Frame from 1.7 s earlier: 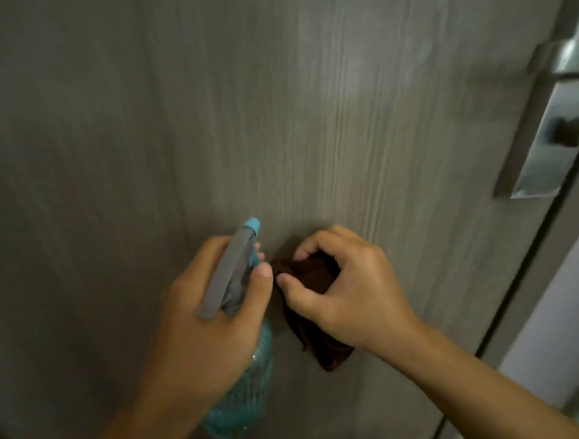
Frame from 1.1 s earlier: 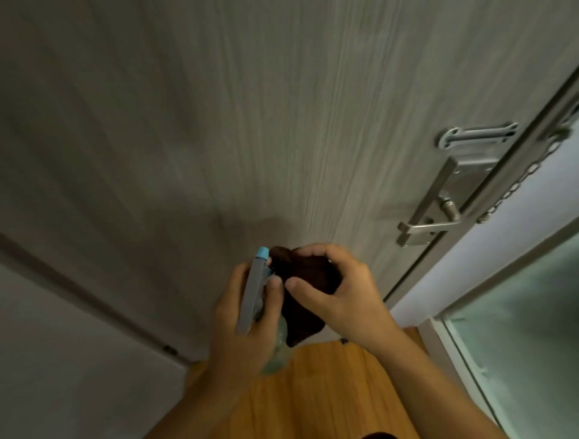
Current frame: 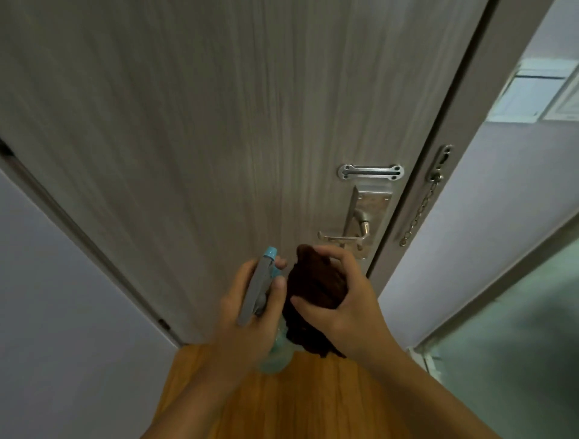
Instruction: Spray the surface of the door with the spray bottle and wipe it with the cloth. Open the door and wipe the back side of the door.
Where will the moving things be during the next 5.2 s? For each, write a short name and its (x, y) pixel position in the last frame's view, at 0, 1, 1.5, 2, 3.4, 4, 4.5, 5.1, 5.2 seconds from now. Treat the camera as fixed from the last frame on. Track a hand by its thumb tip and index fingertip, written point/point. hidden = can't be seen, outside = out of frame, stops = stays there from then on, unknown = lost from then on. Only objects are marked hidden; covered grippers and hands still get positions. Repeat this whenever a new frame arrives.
teal spray bottle: (271, 321) (349, 286) (331, 282) (342, 307) outside hidden hidden hidden hidden
dark brown cloth: (315, 297) (404, 262) (405, 268) (397, 271) hidden hidden hidden hidden hidden
gray-brown wooden door: (226, 145) (226, 145) (226, 145) (245, 159) (123, 277) outside hidden hidden hidden
left hand: (280, 280)/(283, 260) (345, 251)/(351, 232) (331, 262)/(336, 236) (338, 280)/(348, 256) outside unknown
right hand: (293, 304)/(311, 252) (396, 252)/(394, 228) (404, 259)/(393, 242) (390, 262)/(387, 243) unknown

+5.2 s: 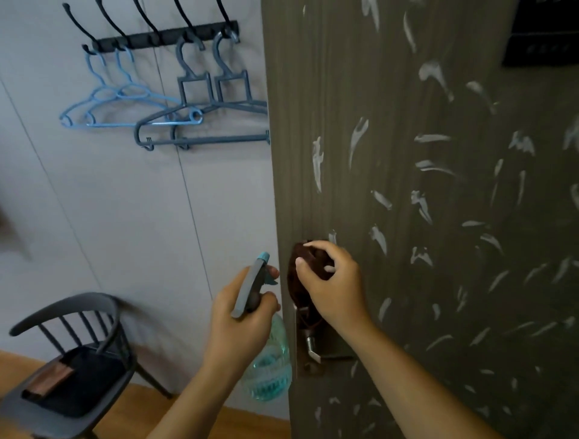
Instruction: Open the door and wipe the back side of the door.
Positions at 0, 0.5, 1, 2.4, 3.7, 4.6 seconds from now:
teal spray bottle: (266, 342) (301, 217) (305, 145) (326, 20) (280, 12) (269, 8)
dark brown cloth: (309, 279) (364, 160) (390, 70) outside outside outside
gray-brown wooden door: (425, 231) (414, 40) stops
left hand: (272, 295)/(279, 276) (302, 176)/(309, 164) (307, 105)/(313, 89) outside outside outside
right hand: (300, 261)/(304, 247) (356, 136)/(358, 127) (381, 40)/(384, 28) outside outside outside

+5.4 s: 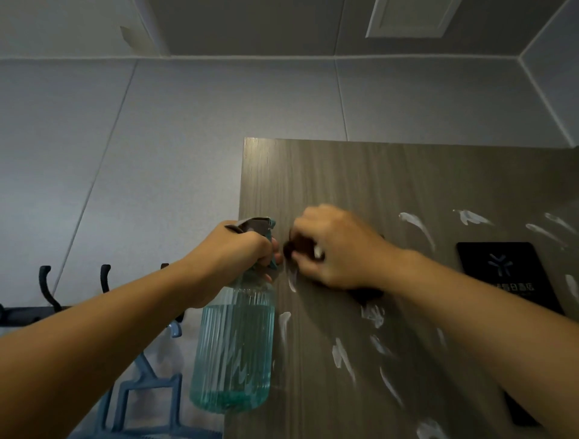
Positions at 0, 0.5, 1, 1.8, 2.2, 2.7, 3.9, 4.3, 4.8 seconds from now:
teal spray bottle: (237, 328) (234, 330) (231, 335) (191, 381) (187, 410) (192, 410) (286, 411) outside (311, 438)
dark brown cloth: (317, 253) (320, 273) (313, 290) (304, 331) (299, 367) (303, 402) (410, 386) (488, 319) (446, 304)
left hand: (265, 264)/(280, 253) (265, 265)/(279, 252) (259, 266)/(271, 258) (228, 300)/(232, 288) (228, 317)/(231, 305) (233, 321)/(237, 309) (323, 324)/(327, 313) (359, 353)/(365, 348) (333, 343)/(345, 327)
right hand: (293, 257)/(301, 244) (296, 278)/(306, 264) (292, 299)/(297, 279) (274, 337)/(289, 319) (260, 374)/(273, 353) (266, 419)/(273, 391) (374, 368)/(383, 350) (461, 289)/(472, 287) (421, 282)/(435, 276)

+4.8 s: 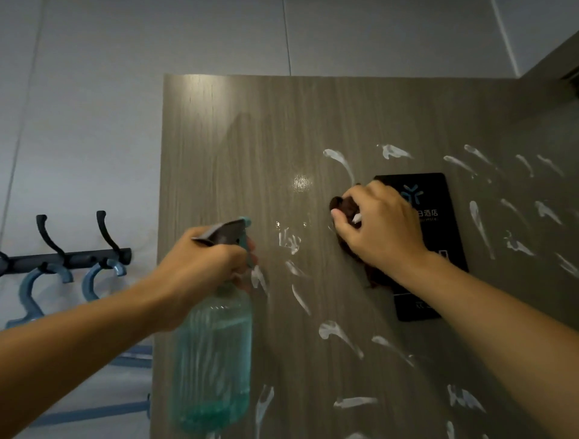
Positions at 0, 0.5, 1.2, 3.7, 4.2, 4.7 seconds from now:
teal spray bottle: (215, 337) (186, 317) (189, 318) hidden (258, 351) (263, 349)
dark brown cloth: (353, 231) (336, 220) (285, 268) (302, 260) (292, 271) (288, 270)
left hand: (241, 266)/(254, 253) (204, 259)/(221, 249) (207, 268)/(224, 249) unknown
right hand: (332, 213)/(347, 207) (315, 190)/(334, 190) (259, 257)/(274, 246) (289, 221)/(317, 237) (289, 221)/(284, 233) (267, 263)/(271, 235)

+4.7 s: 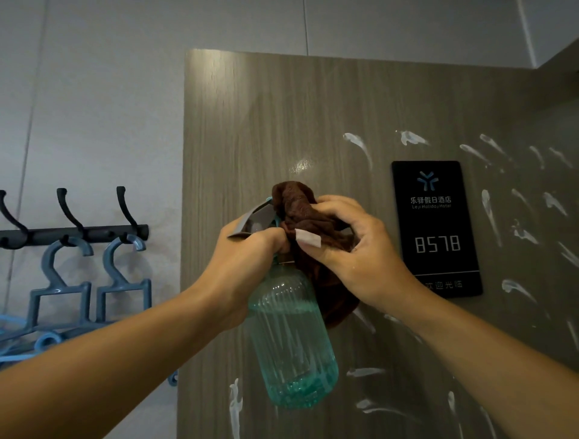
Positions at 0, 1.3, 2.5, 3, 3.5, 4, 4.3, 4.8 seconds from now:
teal spray bottle: (289, 319) (220, 304) (197, 313) (203, 319) (271, 278) (318, 234) (298, 228) (293, 233)
dark brown cloth: (317, 246) (326, 184) (268, 242) (345, 228) (357, 248) (421, 173) (369, 193) (353, 200)
left hand: (286, 247)/(299, 233) (232, 243)/(244, 216) (213, 244)/(222, 222) (222, 253)/(232, 231) (292, 215)/(296, 203) (336, 180)/(337, 175) (312, 176)/(321, 168) (308, 181)/(319, 171)
right hand: (298, 239)/(301, 212) (305, 172)/(322, 148) (253, 236)/(260, 217) (326, 215)/(334, 200) (331, 237)/(335, 217) (405, 156)/(412, 144) (354, 198)/(357, 179) (335, 201)/(341, 184)

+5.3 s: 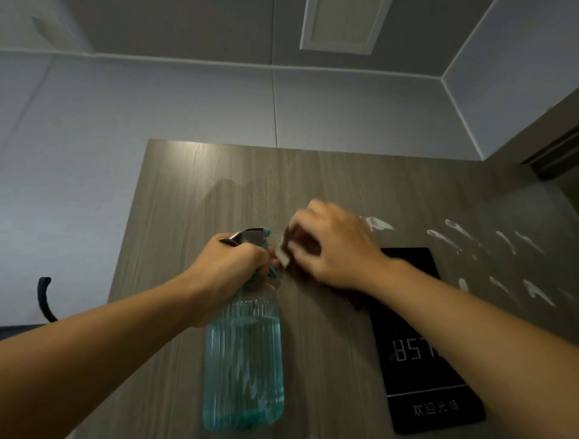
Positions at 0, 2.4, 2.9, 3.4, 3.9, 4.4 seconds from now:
teal spray bottle: (243, 342) hidden (309, 323) (310, 321) (421, 335) hidden
dark brown cloth: (312, 252) (397, 224) (426, 235) (426, 245) (519, 272) (520, 260)
right hand: (288, 245)/(295, 231) (364, 216)/(377, 207) (392, 228)/(412, 218) (388, 233)/(410, 224) (481, 236)/(493, 236) (477, 232)/(485, 217)

